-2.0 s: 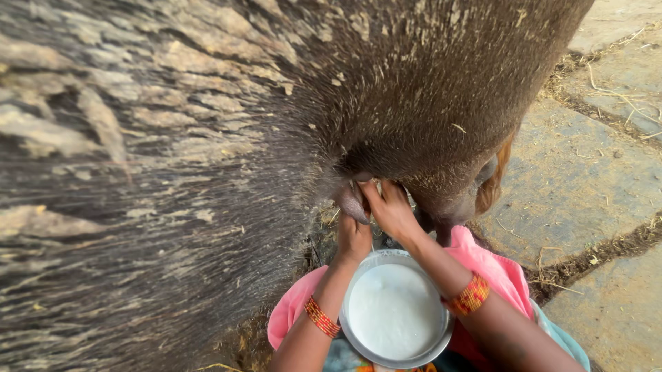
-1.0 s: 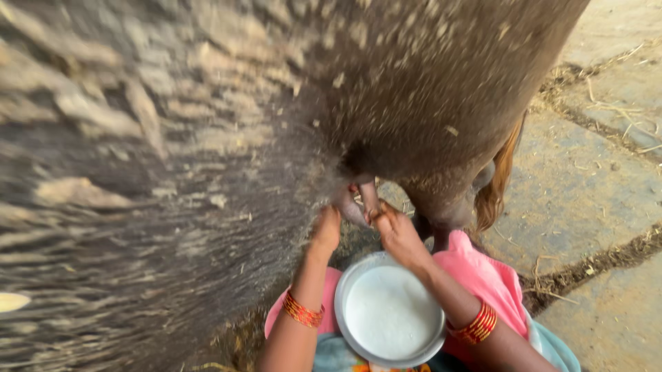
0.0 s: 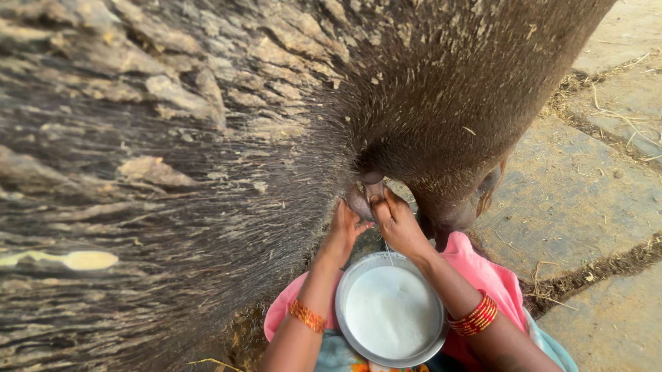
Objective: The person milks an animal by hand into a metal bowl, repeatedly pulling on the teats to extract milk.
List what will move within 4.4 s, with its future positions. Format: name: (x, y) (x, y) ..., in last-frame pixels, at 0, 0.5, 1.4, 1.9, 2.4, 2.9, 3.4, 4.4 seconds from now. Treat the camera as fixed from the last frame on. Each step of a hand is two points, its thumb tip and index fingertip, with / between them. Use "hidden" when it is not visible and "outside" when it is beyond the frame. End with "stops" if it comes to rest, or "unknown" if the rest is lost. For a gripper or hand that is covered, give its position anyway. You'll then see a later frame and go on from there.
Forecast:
left hand: (340, 202)/(354, 198) (336, 189)/(353, 187) (341, 200)/(358, 203) (335, 181)/(351, 179) (338, 202)/(351, 212) (341, 173)/(356, 175) (328, 189)/(350, 184) (323, 165)/(341, 165)
right hand: (377, 199)/(375, 203) (378, 209)/(372, 209) (376, 194)/(370, 199) (384, 203)/(373, 210) (367, 168)/(365, 174) (378, 193)/(367, 204) (387, 210)/(370, 215) (377, 197)/(366, 199)

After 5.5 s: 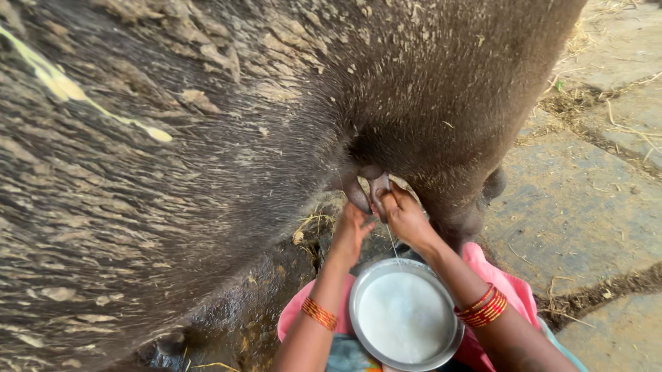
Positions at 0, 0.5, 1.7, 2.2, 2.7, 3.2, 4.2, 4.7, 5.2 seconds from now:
left hand: (352, 203)/(367, 205) (346, 199)/(353, 191) (337, 189)/(361, 187) (349, 197)/(358, 208) (338, 219)/(363, 225) (331, 224)/(358, 225) (336, 221)/(362, 223) stops
right hand: (384, 194)/(378, 197) (493, 175)/(468, 195) (410, 258)/(408, 278) (384, 164)/(381, 168) (368, 164)/(366, 171) (375, 314)/(355, 315) (362, 322)/(349, 324) stops

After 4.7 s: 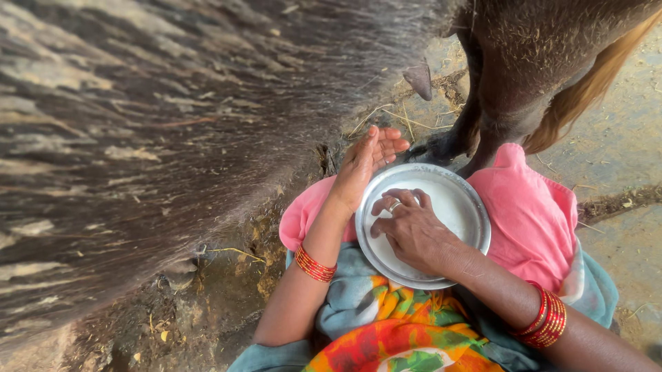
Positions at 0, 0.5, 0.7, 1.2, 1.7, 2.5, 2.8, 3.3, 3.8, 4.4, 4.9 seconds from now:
left hand: (371, 128)/(398, 135) (369, 129)/(396, 135) (367, 130)/(394, 136) (359, 148)/(381, 147) (358, 160)/(368, 153) unknown
right hand: (390, 233)/(375, 236) (393, 236)/(375, 237) (391, 233)/(382, 241) (406, 160)/(406, 166) (422, 97)/(426, 92) (433, 131)/(415, 131) (428, 143)/(410, 147) (436, 116)/(434, 114) (423, 127)/(411, 135) (430, 134)/(414, 132) (421, 117)/(415, 110)

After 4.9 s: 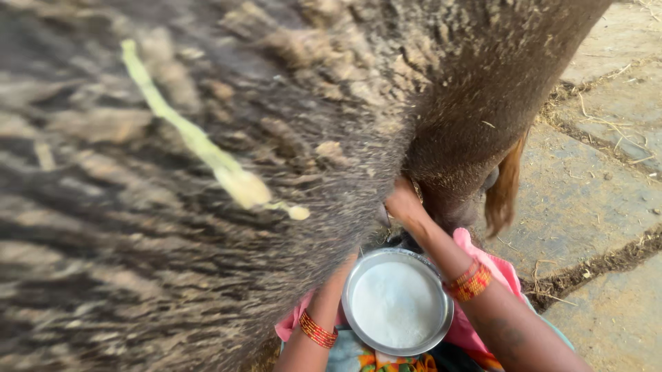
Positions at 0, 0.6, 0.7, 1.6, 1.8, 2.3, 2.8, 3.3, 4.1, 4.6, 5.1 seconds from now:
right hand: (386, 191)/(381, 184) (397, 208)/(384, 207) (397, 210)/(383, 205) (396, 197)/(383, 189) (390, 206)/(384, 209) (394, 211)/(384, 197) (394, 186)/(385, 187) (391, 207)/(378, 203) (388, 178)/(378, 182) (391, 208)/(375, 205) (393, 186)/(393, 188)

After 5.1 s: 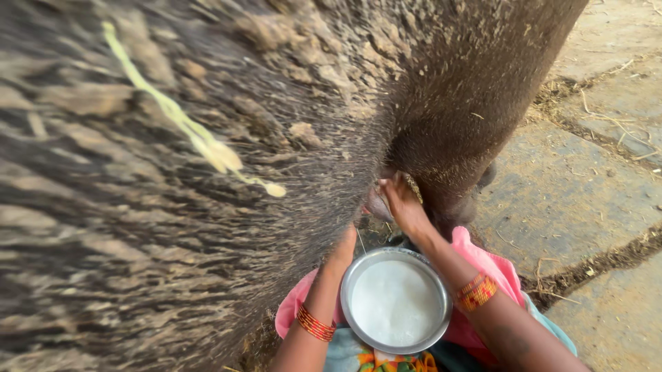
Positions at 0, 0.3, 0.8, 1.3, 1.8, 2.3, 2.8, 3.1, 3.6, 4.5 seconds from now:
left hand: (352, 211)/(357, 208) (354, 223)/(360, 213) (334, 190)/(342, 190) (347, 204)/(361, 211) (345, 214)/(363, 221) (371, 190)/(381, 190) (370, 198)/(376, 203) (363, 200)/(373, 200) (358, 227)/(362, 227) (363, 200)/(374, 197)
right hand: (388, 182)/(389, 184) (385, 176)/(372, 177) (385, 205)/(372, 206) (385, 188)/(378, 187) (381, 193)/(370, 194) (380, 212)/(369, 212) (396, 196)/(381, 196) (382, 186)/(374, 191) (371, 194)/(367, 196) (394, 195)/(380, 199)

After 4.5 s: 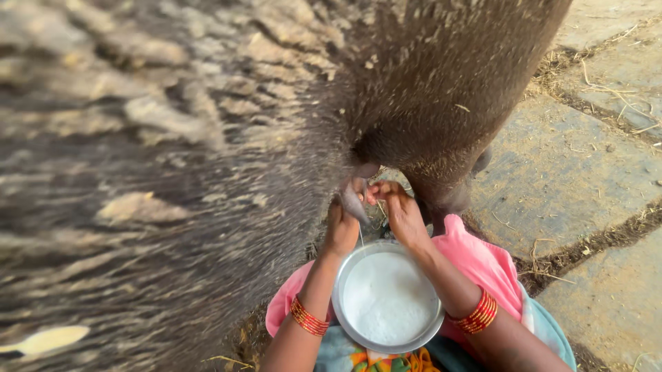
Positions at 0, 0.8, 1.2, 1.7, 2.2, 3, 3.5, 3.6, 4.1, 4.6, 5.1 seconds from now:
left hand: (357, 195)/(369, 192) (350, 216)/(359, 218) (352, 190)/(360, 191) (342, 198)/(354, 208) (349, 212)/(345, 197) (347, 186)/(346, 182) (353, 216)/(352, 210) (354, 221)/(353, 214) (346, 202)/(361, 196) (368, 182)/(379, 182) (362, 207)/(364, 194)
right hand: (390, 189)/(376, 192) (374, 190)/(370, 191) (374, 202)/(362, 196) (389, 199)/(373, 196) (353, 200)/(353, 177) (355, 205)/(346, 212) (376, 164)/(382, 170) (377, 163)/(377, 163) (379, 188)/(366, 187) (381, 212)/(373, 217) (379, 170)/(374, 171)

